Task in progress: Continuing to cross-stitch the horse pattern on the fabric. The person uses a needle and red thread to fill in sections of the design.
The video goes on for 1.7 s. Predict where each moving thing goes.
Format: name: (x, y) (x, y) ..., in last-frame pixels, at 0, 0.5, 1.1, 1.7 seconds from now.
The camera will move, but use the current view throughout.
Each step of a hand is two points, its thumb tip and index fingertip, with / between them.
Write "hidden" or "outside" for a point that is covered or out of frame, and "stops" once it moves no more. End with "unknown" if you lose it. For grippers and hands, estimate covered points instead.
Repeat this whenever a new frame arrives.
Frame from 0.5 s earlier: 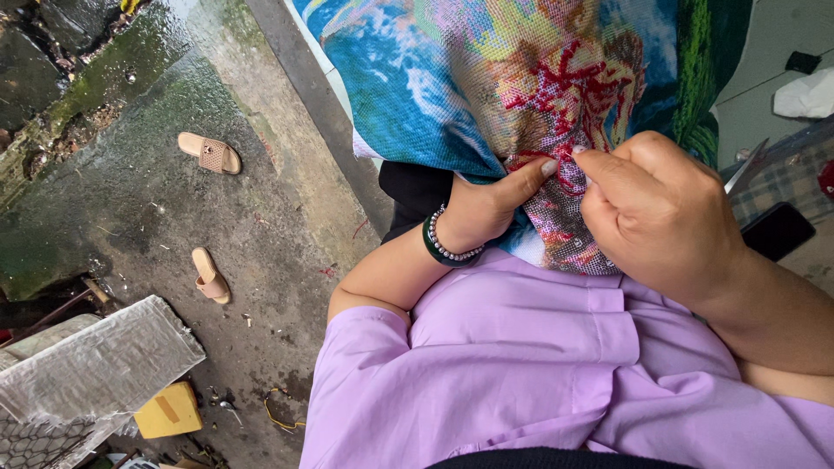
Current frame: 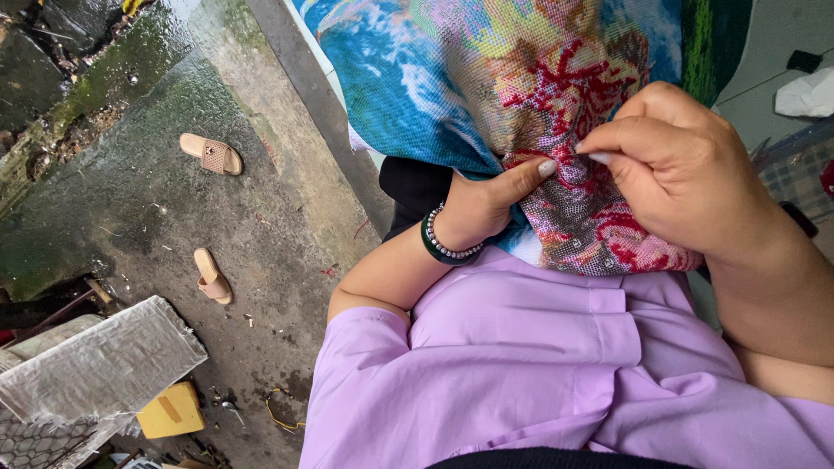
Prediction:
needle with red thread: (573, 154) (571, 155) (540, 155) (651, 150)
left hand: (551, 164)/(542, 134) (547, 167)/(546, 151) (546, 171)/(540, 142) (549, 169)/(544, 156)
right hand: (603, 146)/(582, 142) (597, 140)/(576, 144) (589, 169)/(557, 153) (788, 162)/(729, 201)

